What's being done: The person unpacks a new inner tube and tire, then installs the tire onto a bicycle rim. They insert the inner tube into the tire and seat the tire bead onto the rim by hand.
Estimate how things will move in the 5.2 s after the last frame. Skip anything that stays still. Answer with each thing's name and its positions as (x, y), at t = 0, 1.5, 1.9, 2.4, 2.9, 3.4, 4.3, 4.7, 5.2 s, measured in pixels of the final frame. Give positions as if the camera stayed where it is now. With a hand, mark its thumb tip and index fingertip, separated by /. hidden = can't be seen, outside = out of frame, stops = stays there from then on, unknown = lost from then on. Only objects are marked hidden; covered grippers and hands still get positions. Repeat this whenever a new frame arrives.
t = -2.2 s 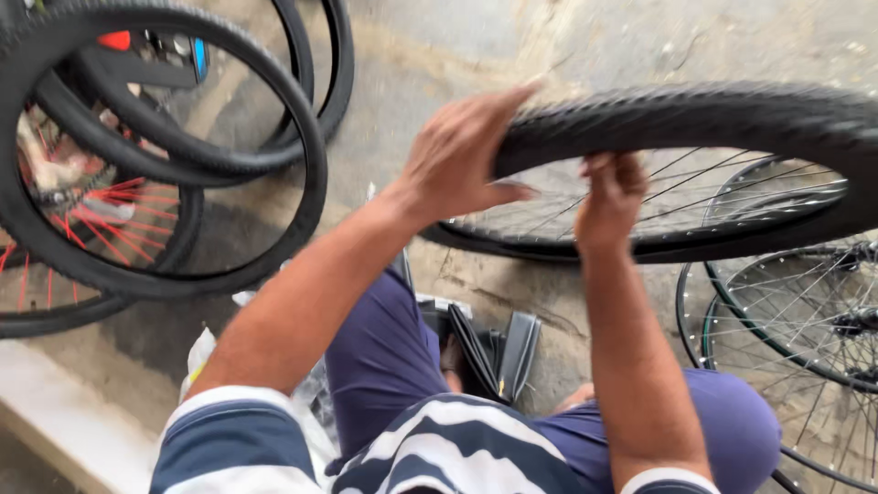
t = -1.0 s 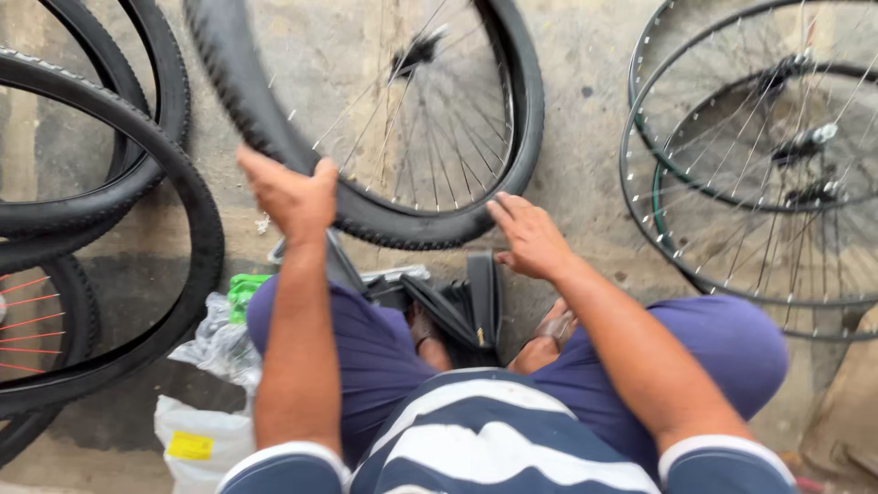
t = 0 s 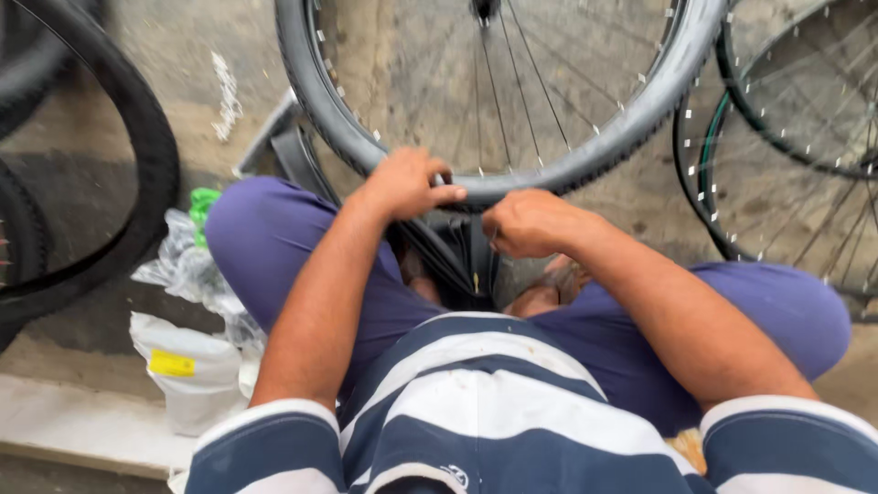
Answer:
dark gray rubber inner tube with brass valve: (450, 258) (560, 183) (537, 187) (734, 154) (515, 97) (513, 79) (506, 94) (507, 95) (515, 94)
left hand: (457, 200)/(442, 182) (535, 205)/(525, 118) (522, 193)/(546, 106) unknown
right hand: (498, 244)/(500, 234) (729, 85)/(852, 72) (609, 114)/(599, 103) outside (531, 222)/(519, 215) (525, 193)/(516, 177) (522, 214)/(509, 222) (528, 219)/(522, 221) (534, 226)/(534, 220)

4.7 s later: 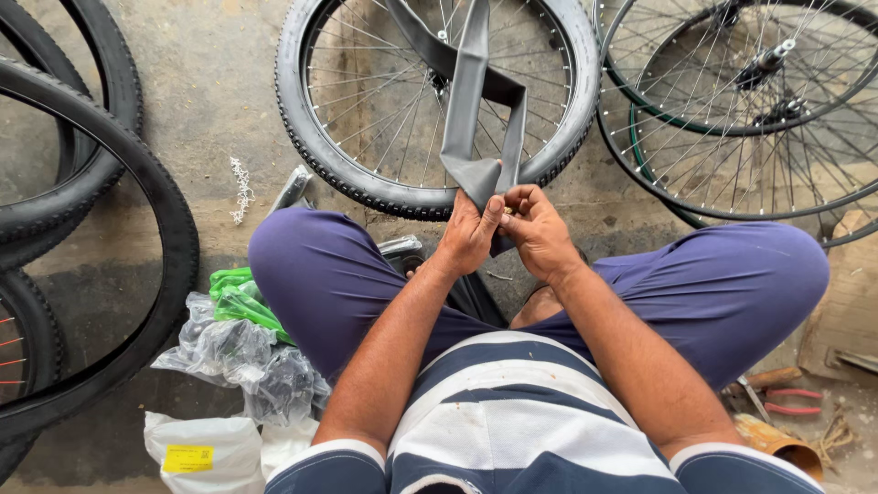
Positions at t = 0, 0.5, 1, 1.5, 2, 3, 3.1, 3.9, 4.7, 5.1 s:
dark gray rubber inner tube with brass valve: (466, 93) (471, 95) (475, 95) (476, 93) (477, 91) (478, 89) (479, 90) (476, 106) (450, 102) (436, 107)
left hand: (496, 200)/(492, 164) (512, 202)/(505, 167) (518, 198)/(509, 163) (526, 191)/(512, 158) (526, 210)/(521, 196) (519, 203)/(515, 195) (520, 206)/(516, 197) (482, 171)/(487, 168) (421, 158)/(454, 153) (370, 106)/(416, 94)
right hand: (511, 200)/(507, 207) (518, 207)/(517, 208) (527, 199)/(517, 208) (540, 202)/(526, 200) (536, 199)/(542, 191) (532, 206)/(531, 199) (537, 199)/(523, 202) (552, 199)/(551, 197) (557, 181)/(561, 166) (530, 241)/(516, 216)

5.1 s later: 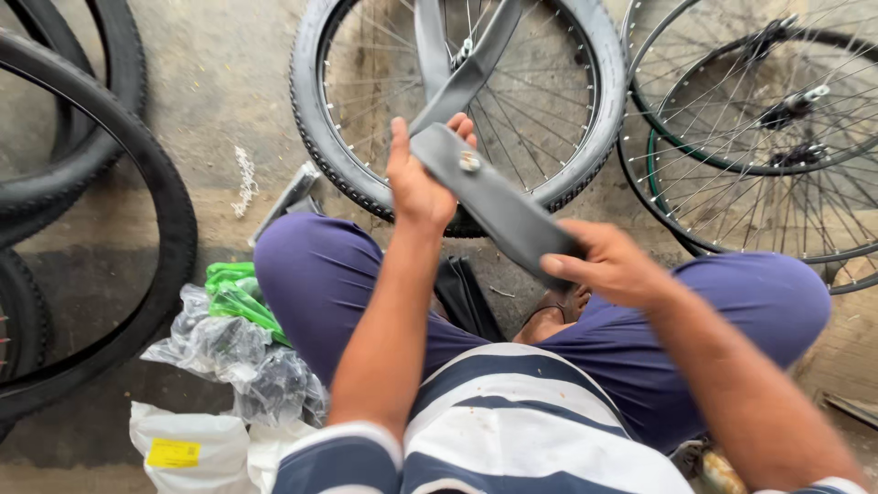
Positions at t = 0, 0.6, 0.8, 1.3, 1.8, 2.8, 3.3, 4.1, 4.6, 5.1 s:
spoked bicycle wheel with black knobby tire: (460, 75) (460, 75) (460, 75) (465, 103) (468, 81) (478, 77) (475, 72) (472, 84) stops
dark gray rubber inner tube with brass valve: (460, 130) (487, 54) (472, 72) (488, 113) (571, 107) (500, 100) (491, 81) (502, 98) stops
left hand: (391, 122)/(439, 112) outside (420, 162)/(401, 151) (436, 203)/(395, 180) (498, 246)/(473, 252) (522, 251)/(521, 246) (474, 166)/(459, 164) (464, 212)/(463, 204) (464, 211)/(462, 206) (462, 194)/(458, 190)
right hand: (544, 277)/(531, 248) (668, 63)/(635, 40) (594, 162)/(562, 149) (558, 217)/(530, 197) (519, 198)/(518, 149) (522, 232)/(518, 197) (577, 171)/(572, 162) (476, 194)/(474, 191) (462, 204)/(462, 201) (495, 226)/(495, 196)

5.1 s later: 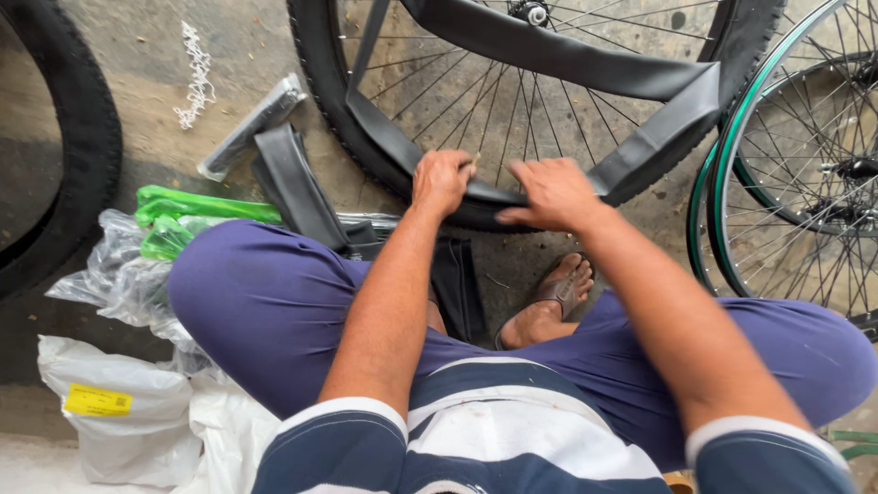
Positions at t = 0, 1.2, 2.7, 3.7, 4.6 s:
spoked bicycle wheel with black knobby tire: (530, 30) (530, 45) (526, 69) (524, 70) (525, 85)
dark gray rubber inner tube with brass valve: (562, 58) (577, 85) (541, 109) (540, 110) (554, 112)
left hand: (478, 162)/(474, 154) (475, 237)/(457, 200) (462, 232)/(467, 221) (508, 216)/(515, 210) (512, 216)/(519, 211)
right hand: (507, 211)/(516, 175) (619, 161)/(619, 165) (529, 240)/(545, 218) (530, 241)/(525, 230) (544, 245)/(536, 232)

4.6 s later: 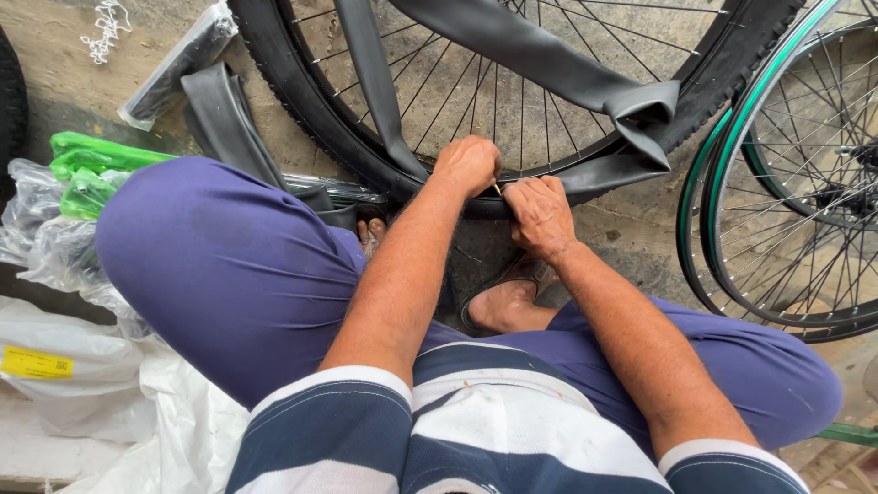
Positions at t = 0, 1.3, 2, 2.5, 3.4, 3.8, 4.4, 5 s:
spoked bicycle wheel with black knobby tire: (508, 25) (513, 33) (505, 41) (460, 19) outside outside stops
dark gray rubber inner tube with brass valve: (542, 60) (541, 66) (544, 68) (536, 52) (515, 41) (493, 21) stops
left hand: (487, 180)/(495, 174) (492, 194)/(488, 179) (490, 191)/(489, 179) (478, 180)/(481, 168) (433, 201)/(430, 145) (422, 210)/(423, 164) stops
right hand: (518, 215)/(510, 201) (511, 220)/(511, 218) (510, 223)/(511, 214) (508, 190)/(509, 184) (560, 188)/(561, 194) (532, 249)/(534, 238) (458, 150)/(444, 144) (447, 155)/(456, 135)

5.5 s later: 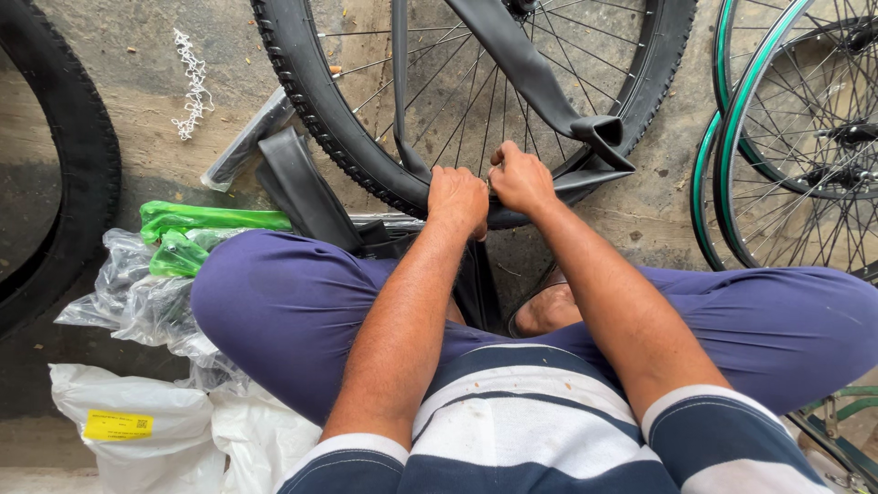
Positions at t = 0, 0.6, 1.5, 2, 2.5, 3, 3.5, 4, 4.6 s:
spoked bicycle wheel with black knobby tire: (487, 27) outside (455, 52) (484, 39) (488, 49) (487, 62) (485, 66) (485, 71) (480, 79)
dark gray rubber inner tube with brass valve: (521, 66) (469, 9) (522, 93) (522, 77) (529, 83) (535, 89) (538, 90) (538, 94) (536, 97)
right hand: (487, 166)/(496, 158) (508, 139)/(504, 150) (582, 209)/(588, 200) (529, 246)/(523, 244) (484, 189)/(476, 180) (474, 188)/(474, 182) (481, 194)/(482, 187) (485, 196)/(483, 188) (475, 191)/(479, 182)

